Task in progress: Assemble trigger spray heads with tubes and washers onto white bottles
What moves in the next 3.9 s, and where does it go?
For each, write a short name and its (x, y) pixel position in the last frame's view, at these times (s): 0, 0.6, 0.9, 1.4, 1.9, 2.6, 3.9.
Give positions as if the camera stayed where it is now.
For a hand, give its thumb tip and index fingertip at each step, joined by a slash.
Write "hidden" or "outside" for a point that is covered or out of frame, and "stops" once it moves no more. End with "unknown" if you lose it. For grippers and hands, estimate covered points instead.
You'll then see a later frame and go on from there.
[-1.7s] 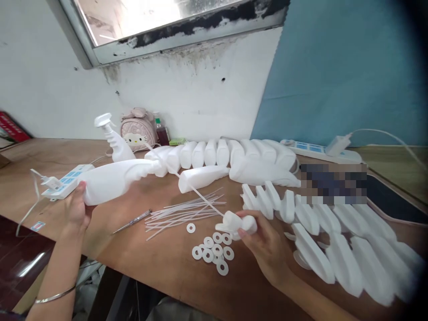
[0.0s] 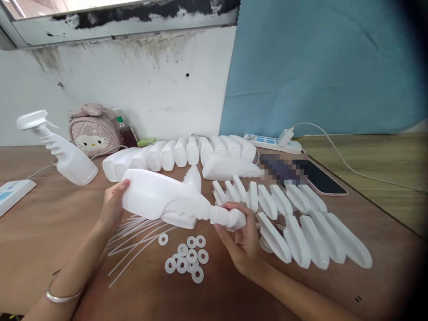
white trigger spray head with tube: (229, 218) (225, 222) (223, 220) (222, 227) (225, 226) stops
left hand: (129, 179)/(135, 184) (126, 184)/(128, 192) (127, 184)/(129, 191) (127, 185)/(127, 178) (130, 184)/(128, 188) (121, 185)/(131, 182) (126, 187)/(135, 180)
right hand: (219, 224)/(227, 207) (215, 225)/(221, 216) (214, 223)/(219, 215) (211, 228)/(214, 220) (214, 222)/(217, 219) stops

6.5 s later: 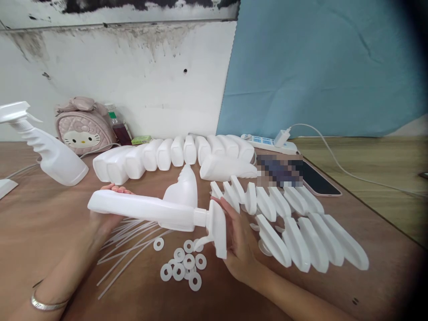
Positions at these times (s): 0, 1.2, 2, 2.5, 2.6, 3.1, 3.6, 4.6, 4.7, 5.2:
white plastic bottle: hidden (145, 215) (157, 218) (159, 218) (148, 210) (136, 195) (55, 199) (55, 179) (60, 170) (65, 160)
white trigger spray head with tube: (215, 228) (223, 252) (253, 269) (261, 267) (262, 267) (191, 215) outside outside (5, 123) (18, 115)
right hand: (215, 232)/(221, 202) (205, 261)/(210, 246) (219, 257)/(216, 256) (222, 249)/(224, 257) (221, 248)/(223, 256) (241, 266)/(212, 249) (217, 252)/(203, 250) (204, 250)/(199, 248) (204, 250)/(199, 247) (204, 249)/(200, 242)

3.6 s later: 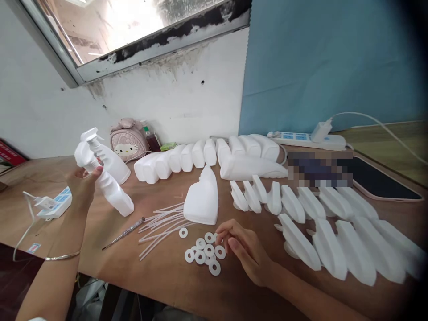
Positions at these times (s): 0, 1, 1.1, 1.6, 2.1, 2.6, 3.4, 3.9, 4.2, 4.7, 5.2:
white plastic bottle: (114, 191) (113, 178) (115, 172) (117, 165) stops
white trigger spray head with tube: (85, 155) (83, 149) (88, 143) (93, 137) stops
white plastic bottle: (203, 198) (203, 198) (203, 198) (203, 198) (203, 198) (193, 195) (191, 179) stops
white trigger spray head: (238, 196) (238, 196) (238, 196) (238, 196) (238, 196) (238, 196) (238, 196) (238, 196) (238, 196) (237, 194) (225, 200)
left hand: (99, 167)/(96, 162) (123, 190)/(109, 192) (124, 183)/(112, 185) (127, 178)/(119, 183) (188, 213)/(187, 193) (187, 216)/(187, 198) (169, 181)/(171, 170) (172, 182)/(169, 165) (179, 199)/(181, 189) (213, 259)/(224, 233) (207, 239)/(212, 231)
right hand: (229, 238)/(218, 237) (219, 237)/(216, 236) (219, 237)/(215, 235) (220, 236)/(216, 231) (220, 234)/(217, 228) (221, 235)/(218, 230) (221, 234)/(218, 231) (220, 234)/(217, 231) (224, 230)/(221, 228) (235, 215)/(230, 204) (231, 222)/(217, 212)

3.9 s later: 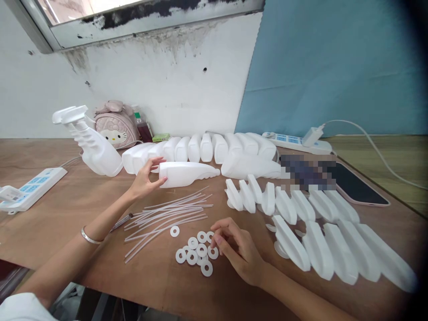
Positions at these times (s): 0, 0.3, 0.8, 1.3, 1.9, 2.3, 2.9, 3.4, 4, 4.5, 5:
white trigger spray head: (233, 195) (233, 195) (233, 193) (220, 198) (209, 223) (200, 230) stops
left hand: (166, 177)/(164, 158) (174, 197)/(177, 187) (206, 261)/(219, 233) (201, 239)/(207, 231) (199, 238)/(196, 224) (202, 237)/(199, 223) (200, 240)/(199, 220) (200, 236)/(195, 227) (203, 238)/(201, 228) (202, 241)/(198, 234) (202, 236)/(199, 231)
right hand: (217, 236)/(213, 232) (221, 231)/(218, 229) (231, 215)/(225, 203) (227, 223)/(213, 212) (220, 222)/(212, 217) (211, 232)/(203, 226) (211, 229)/(205, 222) (213, 236)/(204, 224) (212, 240)/(204, 228) (211, 243)/(202, 235) (208, 237)/(201, 229)

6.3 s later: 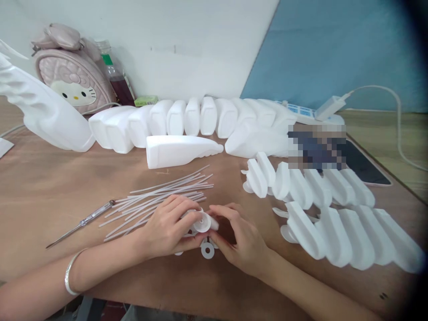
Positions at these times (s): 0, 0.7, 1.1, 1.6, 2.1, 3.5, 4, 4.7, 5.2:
white trigger spray head: (203, 222) (205, 209) (209, 206) (210, 220) (210, 211) (213, 210) (216, 211) (239, 205) (255, 199)
white plastic bottle: (104, 127) (104, 127) (104, 127) (104, 127) (104, 127) (104, 127) (104, 127) (91, 124) (15, 106)
white ring washer: (203, 222) (210, 209) (212, 205) (215, 221) (211, 210) hidden hidden hidden hidden
thin white dip tube: hidden hidden hidden (149, 205) (201, 173) (308, 215) (220, 164) (209, 159) (192, 166)
left hand: (204, 231)/(204, 220) (187, 211)/(195, 195) (132, 236)/(124, 239) (126, 219)/(133, 211) (213, 199)/(208, 198) (219, 205)/(213, 210) (184, 169)/(184, 151) (86, 129)/(63, 117) outside
right hand: (213, 227)/(211, 209) (216, 219)/(213, 205) (221, 215)/(220, 198) (225, 225)/(220, 205) (222, 216)/(214, 207) (213, 216)/(209, 210) (218, 218)/(221, 214) (237, 210)/(240, 202) (256, 200)/(246, 189)

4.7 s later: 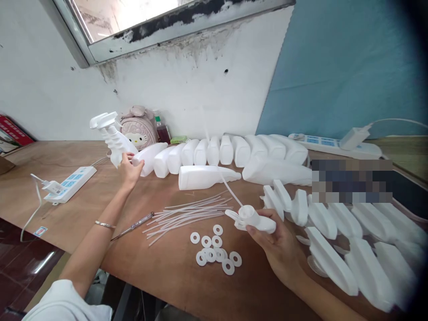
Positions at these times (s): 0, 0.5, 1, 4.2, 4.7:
white trigger spray head: (251, 220) (268, 218) (263, 218) (264, 215) (259, 233)
white plastic bottle: (147, 158) (120, 151) (128, 169) hidden (192, 286)
thin white dip tube: (225, 183) (213, 188) (206, 193) hidden hidden
left hand: (144, 161)/(134, 154) (84, 151)/(85, 147) (95, 159)/(97, 154) unknown
right hand: (249, 223)/(253, 219) (267, 218)/(260, 210) (260, 218)/(256, 210) (266, 211)/(261, 197) (265, 230)/(252, 210)

